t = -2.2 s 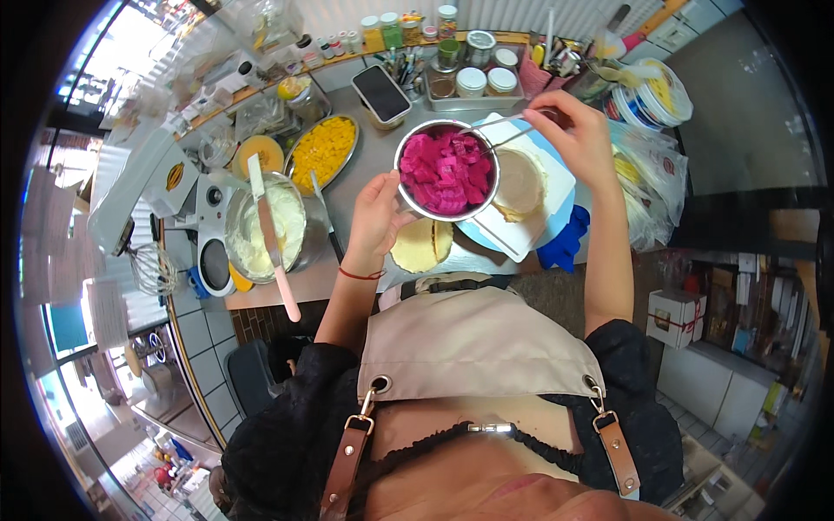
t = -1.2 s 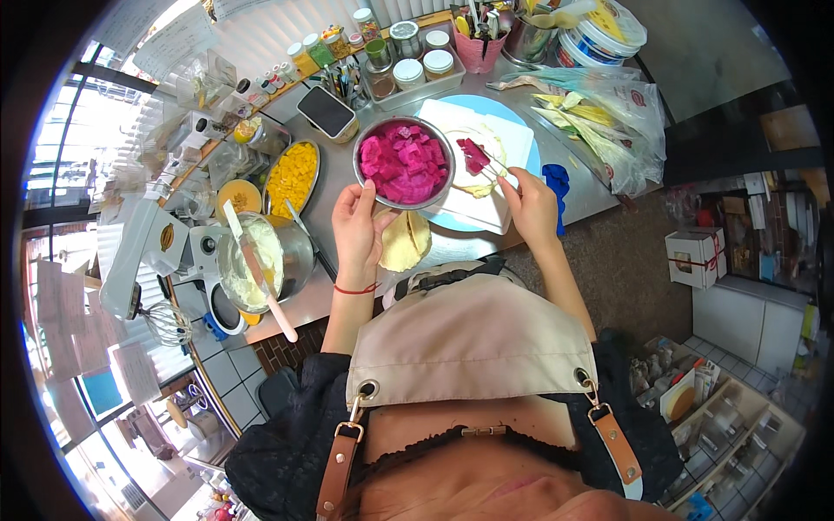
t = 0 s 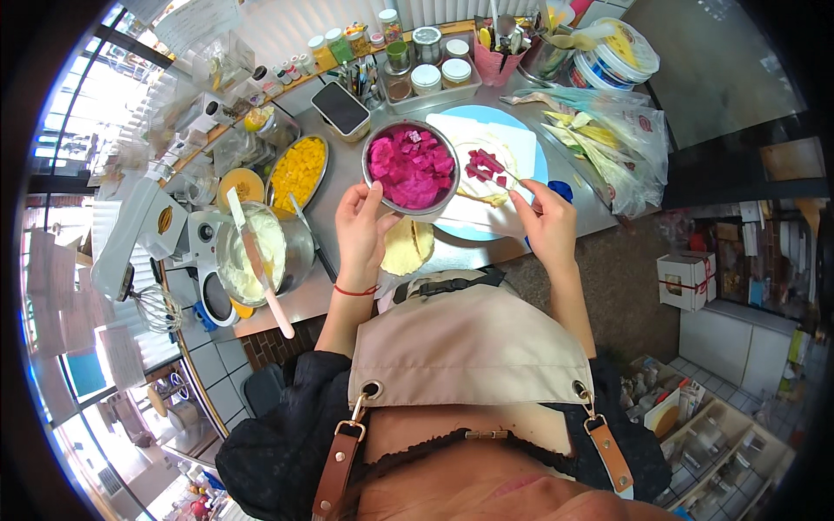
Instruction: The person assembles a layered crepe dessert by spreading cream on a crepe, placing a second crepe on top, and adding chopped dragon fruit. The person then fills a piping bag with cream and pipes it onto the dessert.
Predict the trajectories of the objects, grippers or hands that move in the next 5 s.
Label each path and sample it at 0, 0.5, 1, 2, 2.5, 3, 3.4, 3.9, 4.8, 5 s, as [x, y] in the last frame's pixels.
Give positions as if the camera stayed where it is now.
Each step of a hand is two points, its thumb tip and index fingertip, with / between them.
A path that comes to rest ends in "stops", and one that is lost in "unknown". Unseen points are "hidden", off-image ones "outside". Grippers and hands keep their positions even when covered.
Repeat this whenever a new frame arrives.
steel bowl of chopped dragon fruit: [410, 168] [411, 163] [414, 167] [400, 169] [420, 174] [402, 175] [426, 176] [416, 175] [430, 182] [422, 179]
thin metal tongs: [506, 178] [496, 183] [467, 179] [490, 175] [466, 164] [488, 167] [474, 163] [461, 164] [463, 172] [476, 167]
right hand: [513, 196]/[522, 186] [510, 191]/[519, 181] [482, 195]/[490, 181] [505, 186]/[512, 176] [484, 184]/[490, 169] [507, 187]/[514, 174] [499, 178]/[504, 166] [494, 183]/[498, 165] [475, 187]/[481, 172] [495, 186]/[499, 174]

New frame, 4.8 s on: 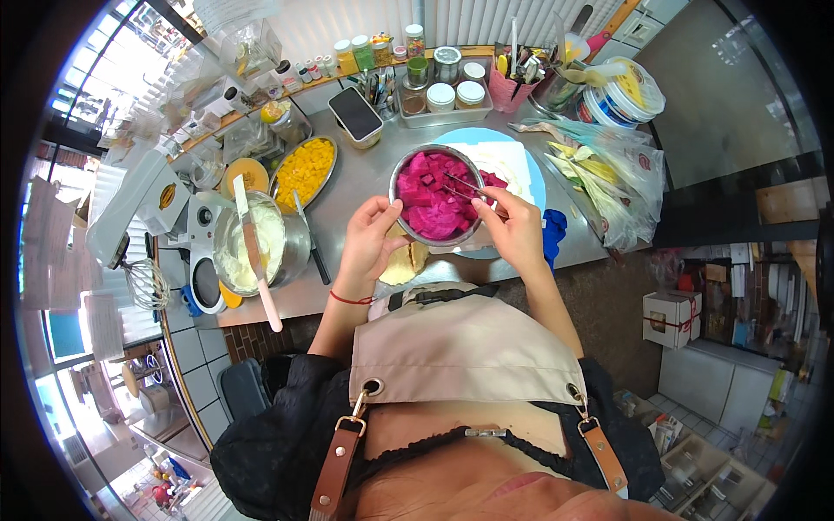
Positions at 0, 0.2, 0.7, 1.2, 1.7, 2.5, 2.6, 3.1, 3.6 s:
steel bowl of chopped dragon fruit: [437, 195] [428, 191] [405, 192] [424, 191] [413, 191] [376, 196] [370, 202] [371, 228] [412, 201]
thin metal tongs: [469, 190] [481, 187] [513, 194] [476, 189] [503, 198] [511, 254] [505, 272] [490, 263] [489, 205]
left hand: [393, 202]/[396, 208] [386, 200]/[387, 206] [363, 203]/[367, 209] [381, 201]/[385, 206] [374, 202]/[378, 207] [332, 220]/[338, 222] [327, 227]/[334, 227] [334, 252]/[338, 253] [371, 219]/[377, 223]
right hand: [478, 205]/[485, 191] [498, 206]/[502, 196] [525, 207]/[533, 199] [501, 208]/[509, 196] [514, 210]/[521, 200] [534, 264]/[538, 258] [523, 279]/[527, 272] [510, 277]/[512, 267] [512, 225]/[517, 215]

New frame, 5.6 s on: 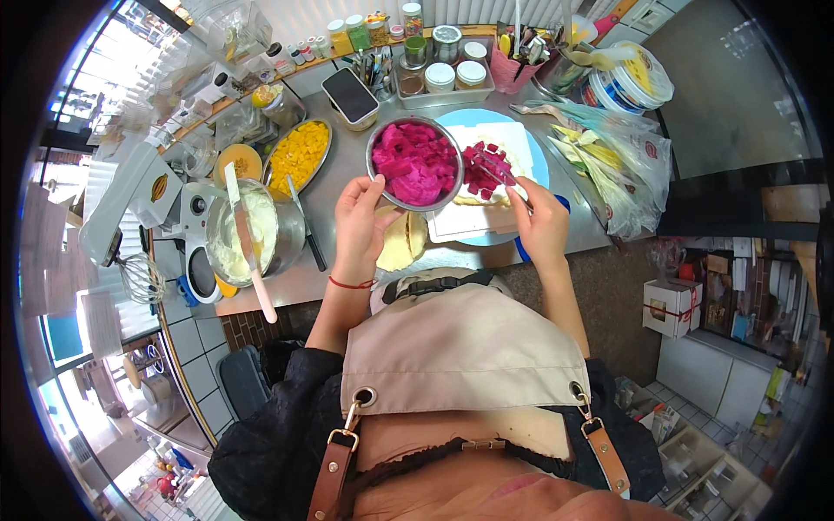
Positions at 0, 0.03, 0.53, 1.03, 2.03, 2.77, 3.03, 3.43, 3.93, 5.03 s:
steel bowl of chopped dragon fruit: [414, 164] [413, 165] [389, 168] [368, 183] [342, 172] [346, 166] stops
thin metal tongs: [500, 176] [501, 177] [520, 186] [515, 184] [363, 136] stops
black smartphone: [349, 95] [349, 95] [349, 95] [349, 95] [349, 95] [351, 101] [345, 104] [339, 104] [342, 100] [330, 99]
small plastic food tub: [360, 121] [360, 121] [360, 121] [360, 121] [360, 121] [356, 128] [353, 133] [349, 130] [352, 121] [323, 127]
left hand: [378, 179]/[381, 184] [375, 179]/[379, 183] [350, 186]/[352, 192] [329, 205]/[335, 208] [330, 198]/[335, 198] [334, 110]/[334, 107] [329, 115]/[330, 108] [325, 117]/[327, 111] [335, 120]/[328, 118] [203, 401]/[198, 386]
right hand: [509, 193]/[517, 181] [513, 191]/[521, 181] [533, 204]/[539, 198] [527, 200]/[536, 193] [529, 125]/[531, 117] [590, 175]/[589, 176] [596, 177]/[601, 178] [597, 173]/[602, 176] [617, 153]/[620, 154] [315, 439]/[274, 511]

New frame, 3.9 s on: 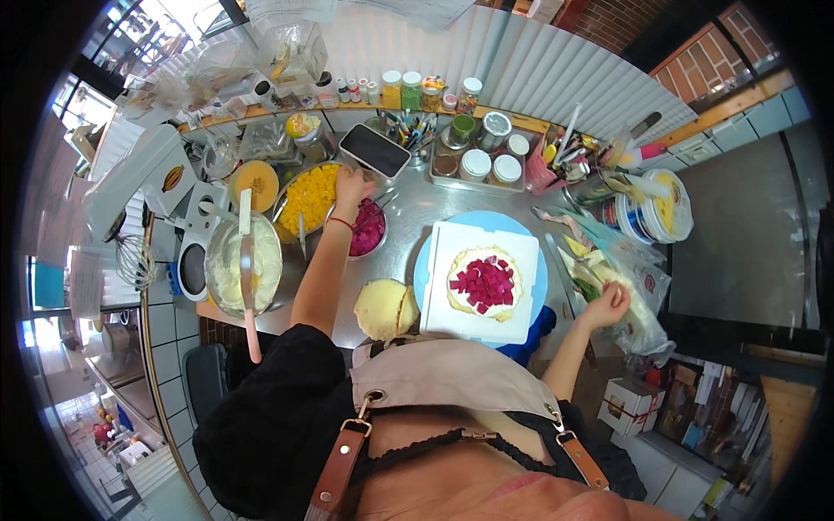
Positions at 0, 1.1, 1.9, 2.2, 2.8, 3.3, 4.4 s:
small plastic food tub: [378, 177] [355, 182] stops
clear piping bag with cream: hidden [170, 417] [167, 424] [155, 406] [135, 341] [150, 349] [193, 373]
pink-handled palette knife: [246, 276] [246, 276] [246, 276] [248, 280] [385, 236] [379, 219] [190, 404]
left hand: [361, 170]/[356, 164] [178, 414]/[175, 396] [178, 423]/[174, 412] [167, 405]/[163, 394] [152, 342]/[149, 332] [167, 352]/[163, 341] [188, 387]/[189, 377]
right hand: [617, 283]/[619, 284] [293, 499]/outside [277, 390]/[281, 386] [266, 325]/[265, 328] [399, 279]/[409, 278] [400, 258]/[413, 249] [184, 341]/[183, 357]

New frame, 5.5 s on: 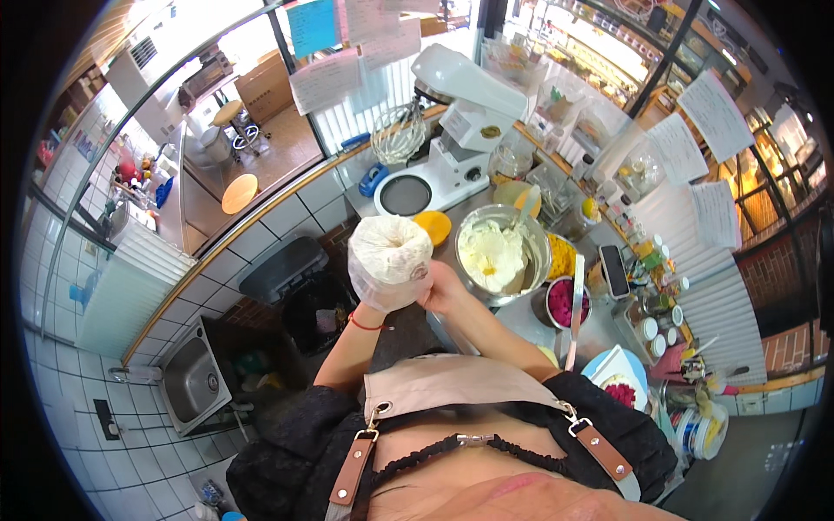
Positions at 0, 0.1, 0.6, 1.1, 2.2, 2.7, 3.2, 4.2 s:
clear piping bag with cream: [391, 263] [391, 270] [387, 266] [428, 279] [446, 244] [425, 252] [428, 266] [438, 247]
pale silicone spatula: [525, 211] [525, 211] [501, 218] [515, 226] [510, 248] [491, 245] [510, 228] [494, 273]
left hand: [414, 263]/[404, 232] [411, 257]/[410, 231] [413, 272]/[424, 242] [453, 278]/[456, 262] [481, 251]/[480, 232] [459, 258]/[459, 232] [441, 289]/[459, 272] [475, 260]/[457, 226]
right hand: [411, 258]/[402, 261] [420, 256]/[408, 258] [497, 219]/[503, 194] [541, 221]/[543, 222] [541, 268]/[546, 269] [555, 273]/[539, 253] [542, 239]/[543, 236] [520, 300]/[519, 289]

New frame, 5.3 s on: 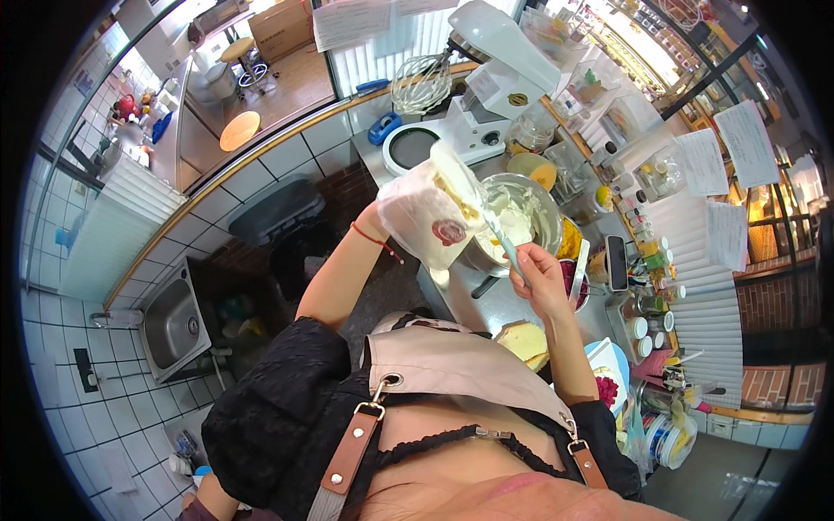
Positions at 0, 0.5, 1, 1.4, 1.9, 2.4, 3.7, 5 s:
clear piping bag with cream: [430, 215] [388, 207] [364, 218] [374, 219] [368, 218] [366, 216] [379, 227] [393, 214]
pale silicone spatula: [495, 228] [502, 245] [520, 253] [517, 238] [516, 236] [517, 230] [510, 235] [542, 224]
left hand: [454, 220]/[462, 183] [394, 182]/[408, 164] [376, 201]/[383, 180] [380, 210]/[384, 183] [379, 205]/[383, 181] [373, 202]/[381, 179] [383, 224]/[394, 198] [400, 191]/[405, 159]
right hand: [522, 255]/[510, 258] [544, 258]/[544, 253] [564, 271]/[564, 263] [531, 246]/[532, 246] [530, 248]/[532, 248] [526, 241]/[530, 237] [535, 242]/[531, 248] [572, 203]/[582, 197]

